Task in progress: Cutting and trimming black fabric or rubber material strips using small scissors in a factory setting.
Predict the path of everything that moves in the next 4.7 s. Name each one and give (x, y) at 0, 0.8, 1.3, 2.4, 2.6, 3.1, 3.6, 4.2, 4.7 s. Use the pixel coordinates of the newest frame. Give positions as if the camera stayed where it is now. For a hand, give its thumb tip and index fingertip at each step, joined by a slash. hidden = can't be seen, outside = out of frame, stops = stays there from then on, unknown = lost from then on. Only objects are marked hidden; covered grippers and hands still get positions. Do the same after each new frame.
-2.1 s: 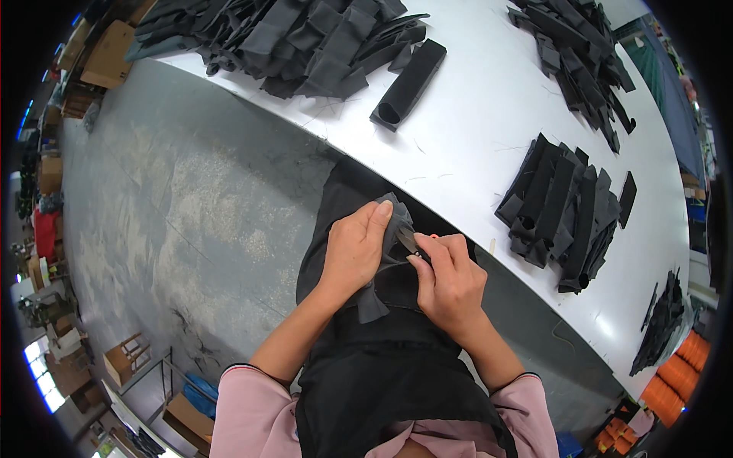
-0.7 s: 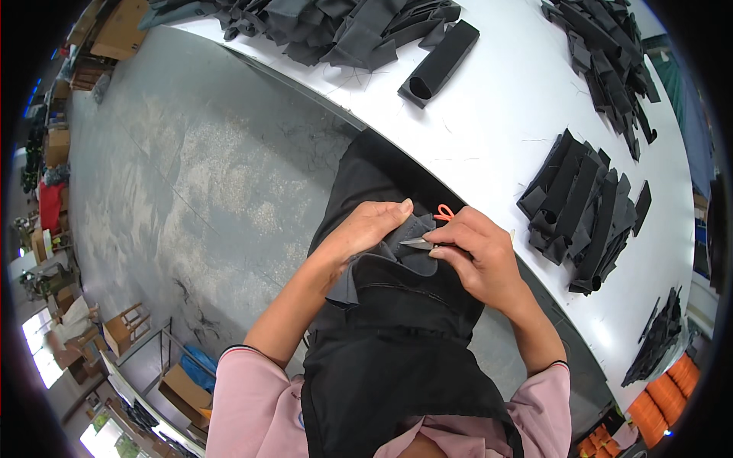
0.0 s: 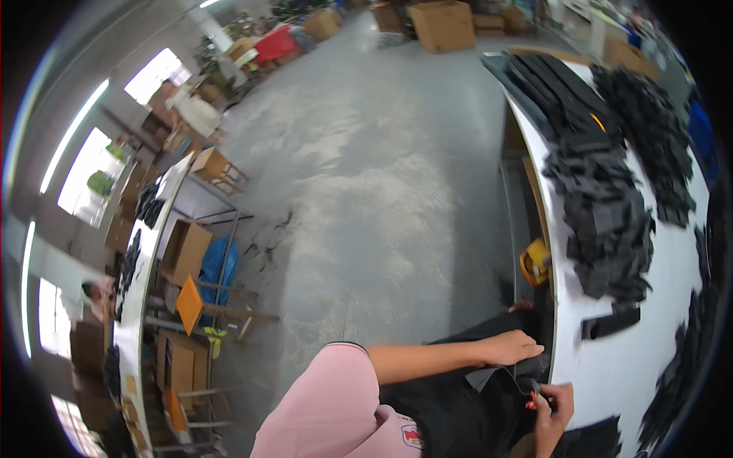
black sewn fabric strip: (515, 371) (549, 322) (525, 311) (530, 319) (526, 322) (535, 324) (537, 327) (539, 332) (536, 337)
small thread snips with orange loop: (539, 395) (563, 347) (539, 367) (532, 361) (547, 356) (514, 378) (510, 382) (528, 376) (525, 376)
left hand: (541, 350)/(528, 360) (530, 353)/(534, 326) (516, 335)/(522, 311) (518, 345)/(523, 319) (526, 336)/(526, 329) (528, 317)/(542, 329) unknown
right hand: (540, 395)/(542, 391) (545, 341)/(539, 344) (530, 368)/(544, 356) (530, 366)/(540, 358) (539, 357)/(551, 349) (511, 381)/(523, 373) (506, 386)/(518, 379) (524, 379)/(536, 372) (522, 377)/(533, 374)

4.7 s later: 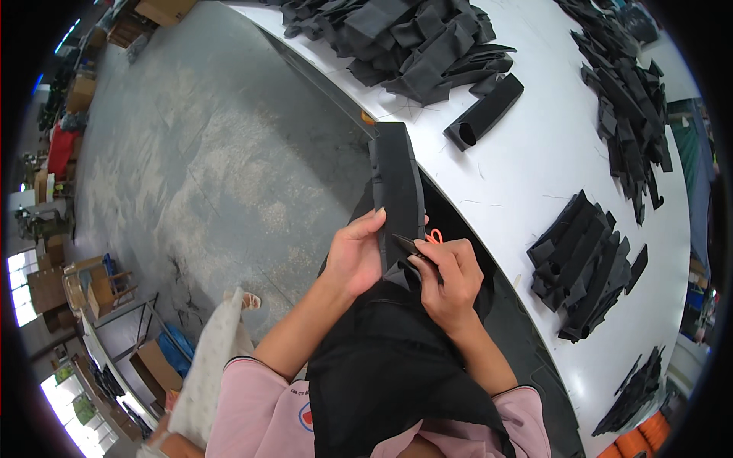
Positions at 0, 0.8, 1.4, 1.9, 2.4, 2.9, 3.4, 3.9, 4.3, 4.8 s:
black sewn fabric strip: (397, 197) (397, 205) (396, 207) (399, 207) (390, 203) (395, 206) (405, 206) (413, 207) (406, 226) (413, 236)
small thread snips with orange loop: (417, 252) (432, 245) (433, 247) (432, 248) (406, 265) (400, 254) (405, 253) (419, 260) (463, 256) (454, 233)
left hand: (380, 208)/(412, 203) (378, 206)/(398, 202) (376, 209)/(397, 208) (378, 210)/(399, 210) (391, 209)/(385, 233) (397, 217)/(396, 239) (406, 217)/(430, 230) (392, 207)/(428, 220) (403, 207)/(416, 214) (413, 220)/(423, 223)
right hand: (416, 253)/(422, 244) (434, 252)/(442, 239) (434, 254)/(442, 242) (430, 253)/(438, 241) (402, 268)/(409, 252) (399, 260)/(406, 244) (403, 256)/(411, 244) (405, 258)/(419, 232) (454, 262)/(469, 238) (454, 240)/(461, 223)

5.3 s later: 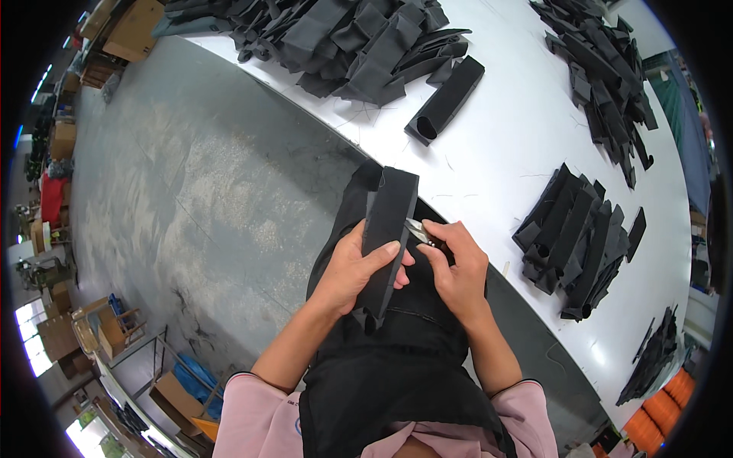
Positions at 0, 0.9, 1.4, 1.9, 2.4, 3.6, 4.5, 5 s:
black sewn fabric strip: (386, 238) (391, 248) (389, 250) (395, 253) (402, 276) (405, 233) (397, 223) (404, 270)
small thread snips with orange loop: (426, 236) (416, 241) (411, 241) (417, 242) (449, 215) (465, 220) (472, 242) (458, 233)
left hand: (398, 242)/(399, 234) (405, 253)/(402, 231) (400, 258)/(401, 239) (408, 261)/(407, 242) (409, 245)/(417, 234) (415, 247)/(428, 230) (411, 240)/(422, 217) (415, 236)/(432, 228)
right hand: (431, 246)/(435, 228) (422, 250)/(425, 234) (416, 246)/(420, 231) (422, 248)/(425, 234) (437, 227)/(445, 204) (438, 229)/(449, 226) (461, 242)/(471, 230) (448, 236)/(457, 222)

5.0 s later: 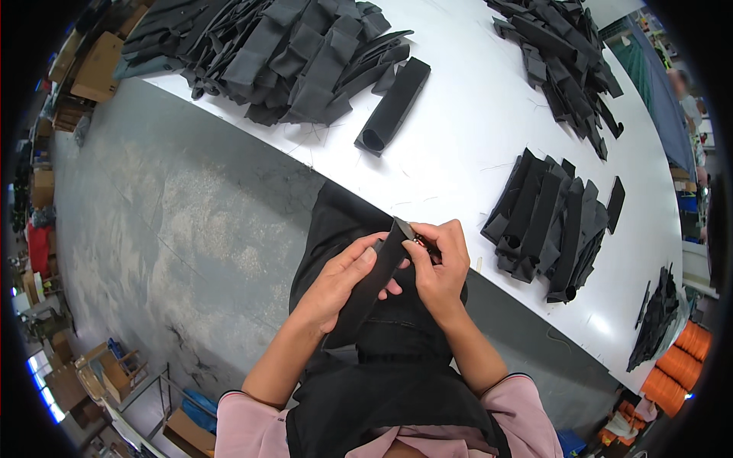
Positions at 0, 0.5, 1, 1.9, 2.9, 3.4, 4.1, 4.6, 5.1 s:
black sewn fabric strip: (369, 284) (379, 242) (358, 270) (361, 279) (364, 264) (364, 263) (374, 267) (373, 251) (377, 263)
small thread snips with orange loop: (418, 239) (418, 203) (415, 240) (404, 255) (389, 258) (385, 260) (403, 265) (392, 260) (406, 276)
left hand: (373, 249)/(392, 238) (398, 275)/(351, 210) (365, 255)/(368, 253) (364, 253)/(376, 253) (375, 266)/(373, 249) (375, 268)/(373, 245) (381, 276)/(379, 243) (367, 268)/(358, 226) (383, 274)/(381, 263)
right hand: (408, 243)/(415, 228) (401, 218)/(404, 209) (410, 248)/(415, 226) (395, 264)/(399, 244) (391, 264)/(391, 247) (387, 265)/(386, 249) (407, 272)/(408, 255) (399, 268)/(396, 252) (387, 274)/(394, 267)

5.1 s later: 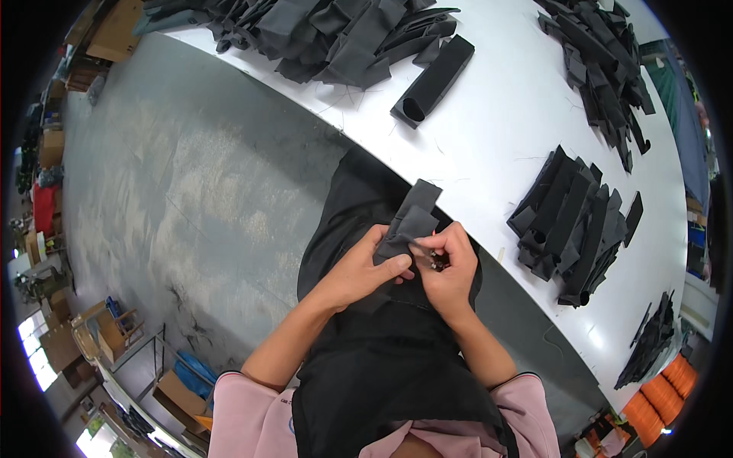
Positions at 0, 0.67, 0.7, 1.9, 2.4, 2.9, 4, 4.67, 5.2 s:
black sewn fabric strip: (401, 238) (391, 245) (390, 245) (387, 232) (390, 233) (389, 233) (393, 226) (364, 195) (361, 187)
small thread snips with orange loop: (431, 255) (420, 244) (418, 247) (411, 250) (448, 232) (432, 225) (407, 218) (430, 221) (392, 268)
left hand: (407, 251)/(404, 239) (396, 255)/(394, 253) (396, 254)/(395, 252) (384, 216)/(397, 221) (392, 230)/(396, 215) (388, 236)/(390, 208) (394, 244)/(387, 208) (356, 179)/(373, 182) (351, 164)/(367, 171)
right hand: (410, 251)/(420, 244) (419, 246)/(423, 226) (420, 251)/(425, 234) (419, 257)/(418, 241) (444, 240)/(453, 225) (436, 231)/(441, 215) (417, 230)/(419, 214) (429, 234)/(434, 222) (396, 272)/(397, 260)

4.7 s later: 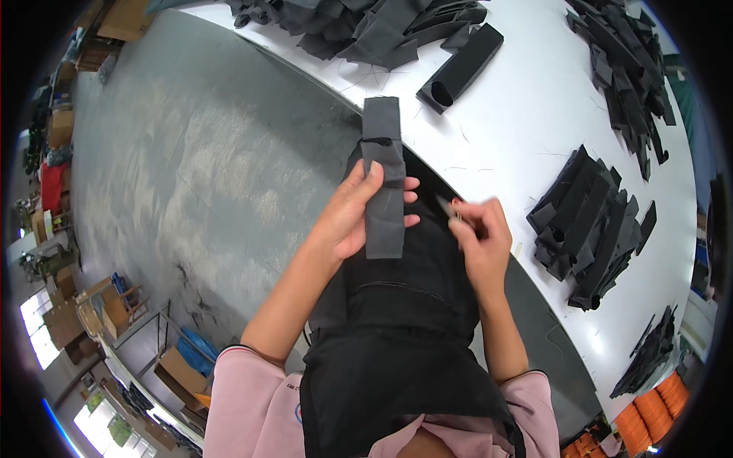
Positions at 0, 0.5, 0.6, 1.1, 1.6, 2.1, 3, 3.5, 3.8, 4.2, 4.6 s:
small thread snips with orange loop: (451, 211) (410, 257) (413, 259) (397, 258) (400, 259) (401, 264) (391, 280) (430, 243) (423, 238) (428, 251) (433, 250)
left hand: (378, 161)/(395, 166) (373, 146)/(389, 154) (373, 147)/(389, 155) (374, 147)/(390, 153) (375, 146)/(389, 152) (371, 147)/(386, 153) (392, 144)/(400, 149) (396, 151)/(399, 152) stops
right hand: (450, 225)/(455, 212) (413, 262)/(416, 249) (416, 265)/(421, 253) (401, 262)/(405, 253) (399, 263)/(405, 248) (405, 270)/(412, 257) (404, 270)/(393, 259) (435, 254)/(437, 232) (418, 248)/(427, 226) (427, 257)/(435, 238) (432, 257)/(439, 241)

